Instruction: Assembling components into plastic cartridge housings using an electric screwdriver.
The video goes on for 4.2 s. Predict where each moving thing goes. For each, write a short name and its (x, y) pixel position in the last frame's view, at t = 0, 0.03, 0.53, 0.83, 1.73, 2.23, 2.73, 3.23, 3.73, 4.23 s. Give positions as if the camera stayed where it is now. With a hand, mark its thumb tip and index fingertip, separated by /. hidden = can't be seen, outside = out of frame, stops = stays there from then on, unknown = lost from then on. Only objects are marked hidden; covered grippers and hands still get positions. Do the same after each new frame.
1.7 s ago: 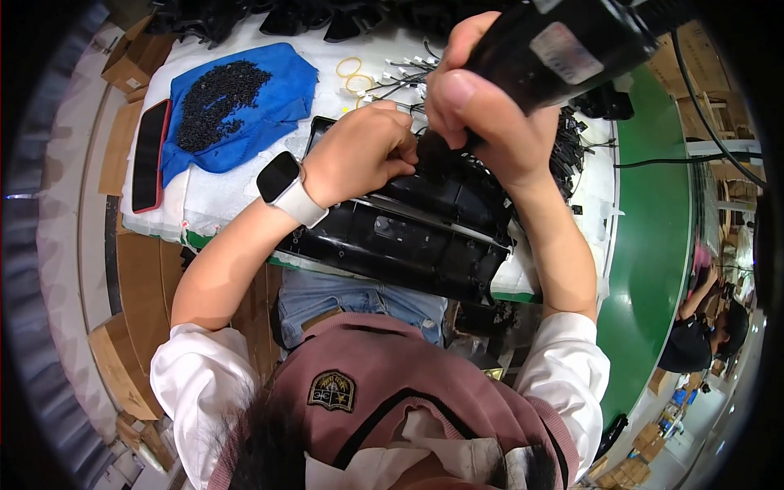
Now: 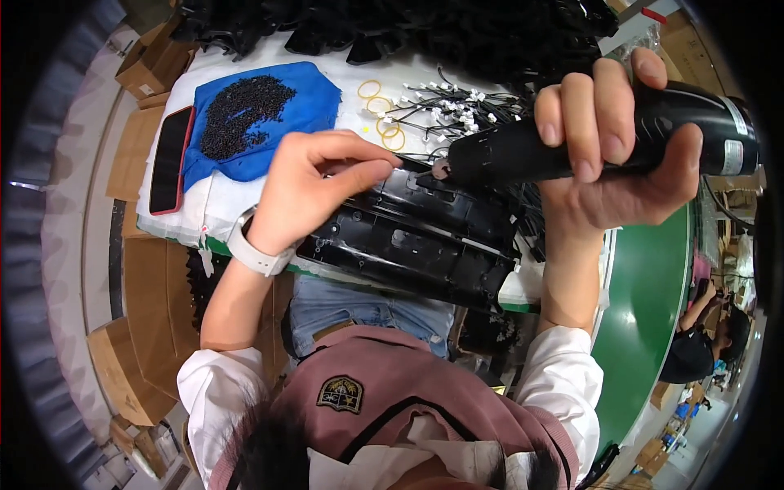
black electric screwdriver: (594, 140) (596, 141) (579, 138) (553, 94) (509, 71) (583, 97) (606, 118) (622, 122) (670, 146) (721, 198)
left hand: (372, 166)/(376, 158) (383, 175)/(390, 166) (401, 191)/(407, 177) (345, 141)/(333, 108) (255, 95)/(247, 99) (386, 163)/(381, 159) (412, 183)/(410, 174) (415, 179)/(417, 173) (468, 148)/(468, 113) (523, 121)/(504, 109)
right hand: (700, 164)/(645, 65) (704, 171)/(651, 71) (669, 143)/(615, 60) (565, 70)/(518, 37) (441, 81)/(445, 83) (624, 73)/(569, 34) (667, 107)/(633, 50) (661, 103)/(622, 52) (723, 122)/(714, 104) unknown

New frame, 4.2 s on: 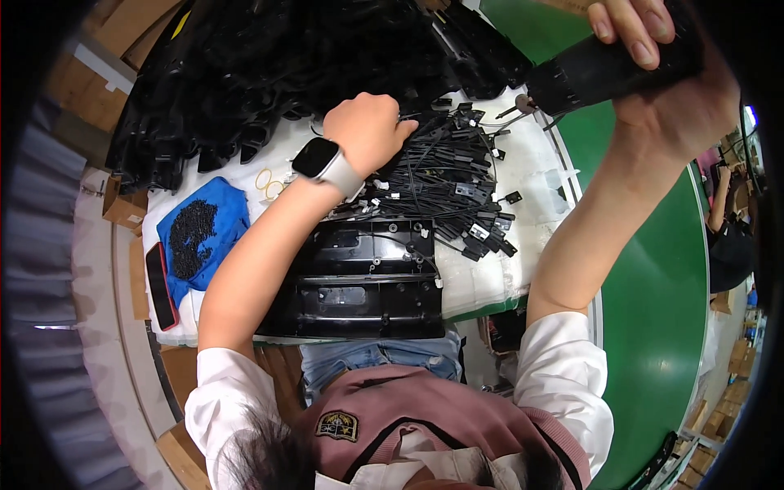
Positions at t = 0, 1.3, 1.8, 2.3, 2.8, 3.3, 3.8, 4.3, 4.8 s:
black electric screwdriver: (619, 64) (507, 78) (273, 282) (308, 233) (312, 233) (322, 219) (349, 230) (365, 222) (320, 241)
black plastic housing: (349, 306) (349, 306) (349, 306) (348, 306) (342, 307) (329, 312) (292, 324) stops
black cable with white connector: hidden (278, 269) (332, 306) (329, 308) (331, 305) (324, 312) (316, 320) stops
left hand: (406, 127)/(385, 127) (297, 242)/(305, 224) (344, 296)/(335, 289) (342, 293)/(332, 291) (345, 290)/(338, 288) (344, 285)/(335, 284) (203, 223)/(198, 225) (204, 226)/(200, 231) (196, 218)/(191, 226)

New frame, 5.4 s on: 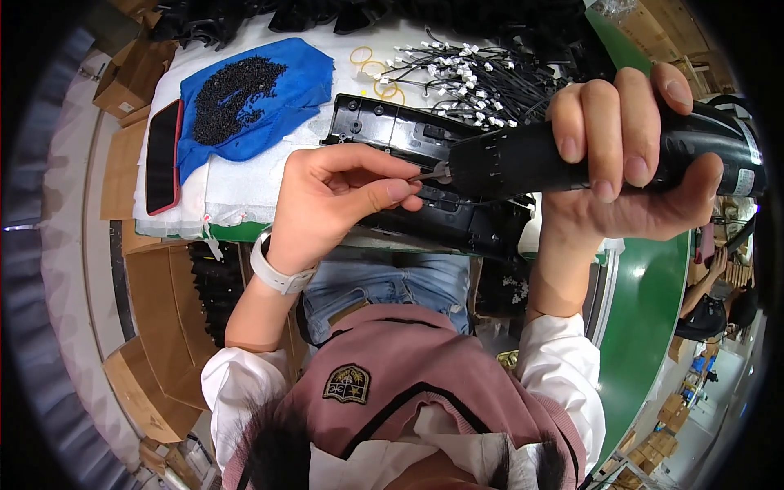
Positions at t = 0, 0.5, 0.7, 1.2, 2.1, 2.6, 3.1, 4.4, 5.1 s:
black electric screwdriver: (603, 156) (579, 142) (582, 121) (554, 115) (669, 230) (631, 175) (598, 160) stops
black plastic housing: (435, 214) (435, 214) (435, 214) (418, 208) (426, 216) (454, 156) (441, 202) (222, 330) hidden
black plastic housing: (429, 135) (429, 135) (429, 135) (429, 135) (429, 135) (452, 129) (430, 228) (226, 320) hidden
black cable with white connector: hidden hidden hidden hidden (498, 199) (511, 134) hidden hidden hidden
left hand: (400, 187)/(408, 169) (401, 202)/(402, 172) (405, 233)/(401, 184) (397, 244)/(398, 219) (382, 245)/(394, 229) (400, 153)/(408, 96) (394, 212)/(390, 179) (227, 316)/(228, 327) (224, 287)/(228, 282)
right hand: (715, 204)/(681, 94) (688, 154)/(631, 62) (614, 150)/(542, 67) (505, 147)/(476, 85) (733, 291)/(734, 210) (622, 150)/(629, 134) (618, 153)/(632, 146) (268, 135)/(279, 136) (250, 180)/(245, 174)

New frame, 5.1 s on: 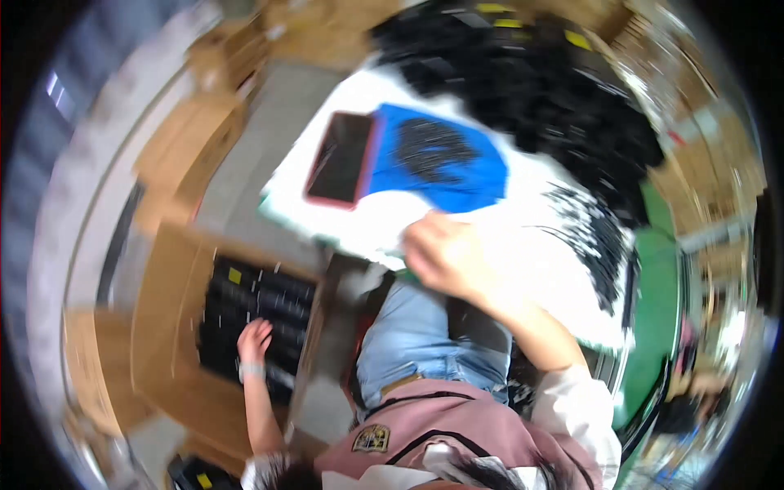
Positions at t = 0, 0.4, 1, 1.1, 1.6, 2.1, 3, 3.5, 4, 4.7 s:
black plastic housing: hidden hidden (617, 200) (616, 199) (631, 178) (682, 165) (552, 254) (567, 246) stops
black plastic housing: hidden hidden hidden hidden (622, 178) (669, 159) (525, 308) (526, 306) (534, 298) (561, 286)
left hand: (254, 324)/(259, 320) (397, 248)/(400, 237) (487, 264)/(490, 258) (485, 265)/(487, 261) (481, 259)/(482, 256) (487, 262)/(488, 259) (492, 315)/(512, 303) (495, 325)/(524, 297) (511, 321)/(534, 290) (539, 297)/(553, 245)
right hand: (416, 247)/(416, 240) (611, 229)/(617, 222) (621, 201)/(635, 201) (616, 203)/(625, 203) (635, 185)/(637, 184) (681, 193)/(691, 187) (569, 256)/(569, 241) (585, 271)/(596, 237) (602, 258)/(610, 225) (621, 289)/(633, 285)

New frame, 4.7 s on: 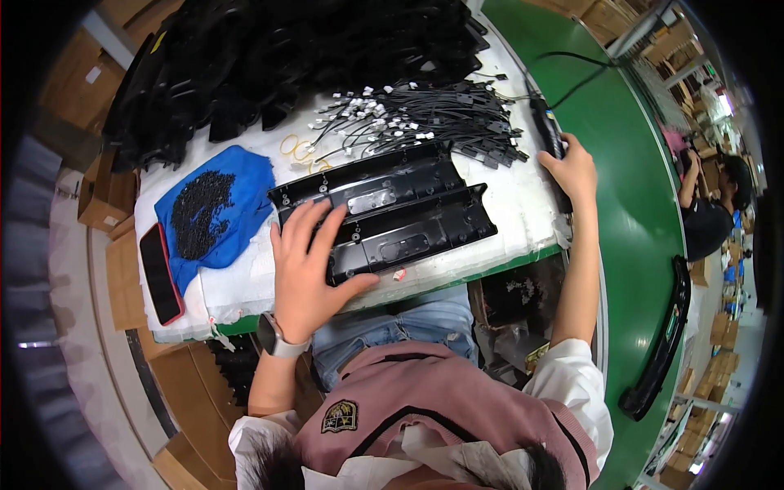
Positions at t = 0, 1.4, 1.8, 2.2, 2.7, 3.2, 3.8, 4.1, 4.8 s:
black electric screwdriver: (552, 153) (565, 262) (562, 258) (593, 283) (603, 278) (568, 260) (541, 245) (542, 247) (485, 180)
black cable with white connector: hidden hidden hidden hidden (308, 90) (325, 119) (296, 124) (287, 90) (404, 203)
left hand: (366, 270)/(337, 211) (401, 272)/(401, 265) (413, 281)/(411, 273) (441, 121)/(437, 114) (298, 3)/(298, 2) (319, 90)/(318, 80) (247, 108)/(251, 102) (263, 103)/(257, 92) (383, 201)/(381, 193)
right hand: (544, 154)/(564, 138) (661, 312)/(669, 203) (648, 285)/(644, 195) (642, 299)/(643, 238) (637, 287)/(638, 239) (616, 277)/(616, 208) (580, 271)/(584, 200) (584, 280)/(590, 201) (550, 206)/(541, 112)

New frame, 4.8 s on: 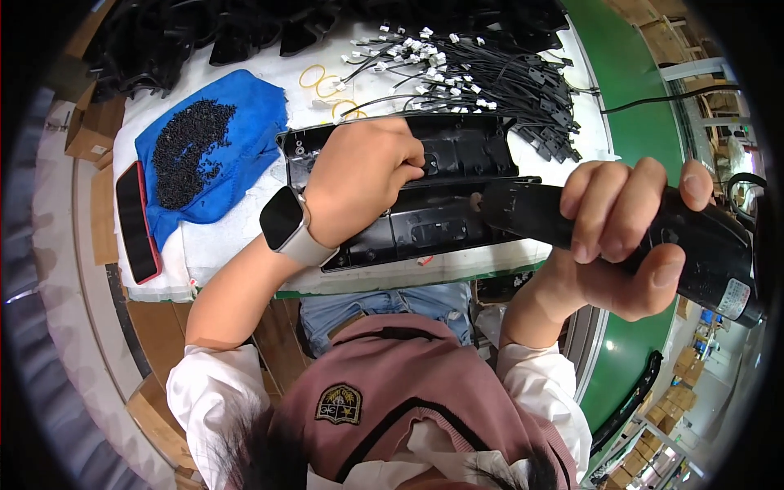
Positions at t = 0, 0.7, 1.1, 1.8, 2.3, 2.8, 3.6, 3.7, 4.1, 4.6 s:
black electric screwdriver: (619, 235) (583, 197) (579, 196) (572, 187) (557, 180) (557, 183) (568, 180) (567, 177) stops
black plastic housing: (410, 149) (405, 154) (401, 154) (399, 152) stops
right hand: (667, 293)/(696, 182) (587, 241)/(621, 133) (590, 251)/(618, 141) (586, 224)/(605, 108) (551, 190)/(573, 81) (558, 192)/(580, 85) (586, 201)/(599, 101) (589, 199)/(597, 99) (575, 192)/(590, 98) (500, 160)/(534, 94)

